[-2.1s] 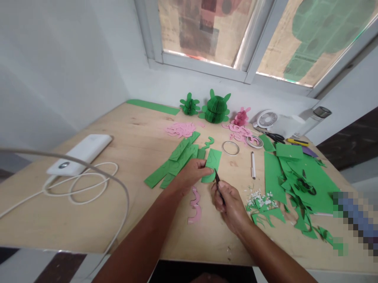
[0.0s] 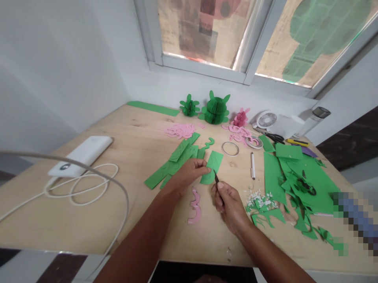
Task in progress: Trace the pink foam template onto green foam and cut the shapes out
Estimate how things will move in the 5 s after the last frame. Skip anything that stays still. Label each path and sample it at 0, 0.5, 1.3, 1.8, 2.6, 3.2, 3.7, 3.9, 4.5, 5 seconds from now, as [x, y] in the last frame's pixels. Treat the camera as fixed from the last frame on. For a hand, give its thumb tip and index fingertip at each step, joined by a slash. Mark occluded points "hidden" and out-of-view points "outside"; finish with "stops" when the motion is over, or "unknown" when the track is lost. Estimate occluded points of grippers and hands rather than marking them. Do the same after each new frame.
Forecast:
green foam piece with traced outline: [212, 167] [212, 168] [211, 169] [210, 170] [211, 164] [219, 168] stops
small dark thread snips: [219, 186] [218, 187] [217, 187] [216, 188] [219, 186] [229, 182] [231, 183] [231, 180] [233, 180] [231, 184]
left hand: [213, 170]/[206, 175] [212, 171]/[204, 175] [209, 172]/[203, 176] [209, 173]/[199, 175] [212, 166]/[203, 170] [223, 173]/[218, 174] [224, 178]/[223, 179] [224, 178]/[221, 180] [220, 170]/[212, 172] [219, 169]/[210, 171]
right hand: [218, 182]/[213, 194] [217, 183]/[213, 194] [217, 183]/[214, 197] [215, 184]/[213, 197] [221, 182]/[212, 191] [229, 177]/[227, 193] [231, 177]/[228, 190] [227, 179]/[226, 187] [223, 181]/[228, 187] [231, 176]/[229, 194]

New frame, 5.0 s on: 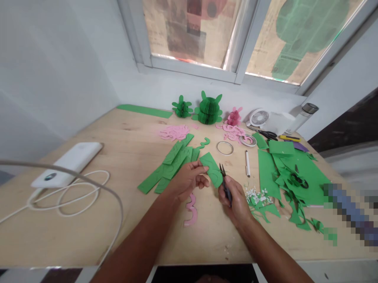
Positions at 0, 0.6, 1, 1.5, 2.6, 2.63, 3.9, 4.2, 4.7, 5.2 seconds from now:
green foam piece with traced outline: [212, 170] [218, 176] [219, 177] [219, 180] [205, 160] [205, 160] [218, 180] [214, 172] [211, 168] [216, 168]
small dark thread snips: [226, 183] [226, 191] [226, 194] [224, 197] [228, 184] [229, 183] [231, 177] [233, 181] [226, 186] [224, 192]
left hand: [212, 169]/[204, 171] [216, 175]/[214, 177] [218, 176]/[215, 178] [217, 178]/[216, 179] [202, 160]/[199, 161] [202, 160]/[198, 161] [216, 178]/[219, 177] [213, 170]/[213, 169] [209, 166]/[208, 165] [215, 168]/[214, 167]
right hand: [225, 175]/[223, 193] [223, 177]/[219, 189] [219, 179]/[216, 187] [214, 186]/[212, 192] [228, 176]/[219, 183] [229, 175]/[221, 181] [221, 179]/[222, 182] [231, 173]/[225, 176] [225, 177]/[223, 196] [223, 180]/[215, 188]

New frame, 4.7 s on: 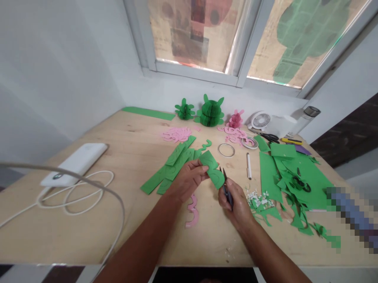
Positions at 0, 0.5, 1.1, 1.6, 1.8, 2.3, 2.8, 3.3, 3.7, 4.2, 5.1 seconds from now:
green foam piece with traced outline: [213, 170] [217, 170] [220, 172] stops
left hand: [210, 168]/[210, 166] [216, 169]/[215, 168] [221, 172]/[218, 173] [221, 174]/[218, 179] stops
right hand: [226, 179]/[224, 197] [224, 181]/[217, 190] [226, 180]/[217, 187] [229, 180]/[219, 189] stops

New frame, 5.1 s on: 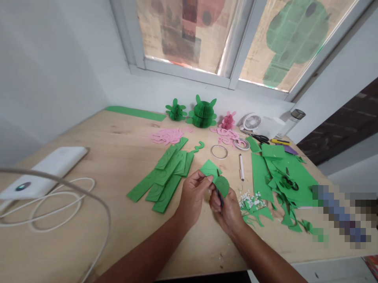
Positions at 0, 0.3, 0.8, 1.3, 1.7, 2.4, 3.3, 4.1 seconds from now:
green foam piece with traced outline: [215, 176] [215, 177] [213, 177] [210, 178] [210, 178] stops
left hand: [214, 178]/[211, 183] [214, 177]/[210, 182] [213, 176]/[210, 178] [212, 175]/[210, 175] stops

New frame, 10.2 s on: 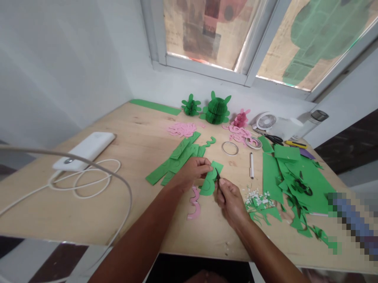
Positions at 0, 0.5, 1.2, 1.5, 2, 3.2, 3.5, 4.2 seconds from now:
green foam piece with traced outline: [211, 178] [216, 177] [221, 180] [221, 180] [221, 181] [223, 182] stops
small dark thread snips: [220, 186] [223, 184] [226, 185] [226, 186] [226, 186] [227, 187] [228, 187] [229, 184]
left hand: [215, 170]/[210, 171] [219, 169]/[211, 171] [224, 172]/[217, 174] [223, 170]/[217, 172] [222, 169]/[218, 173] [222, 170]/[221, 175] stops
right hand: [220, 179]/[218, 190] [222, 177]/[222, 191] [225, 177]/[221, 188] stops

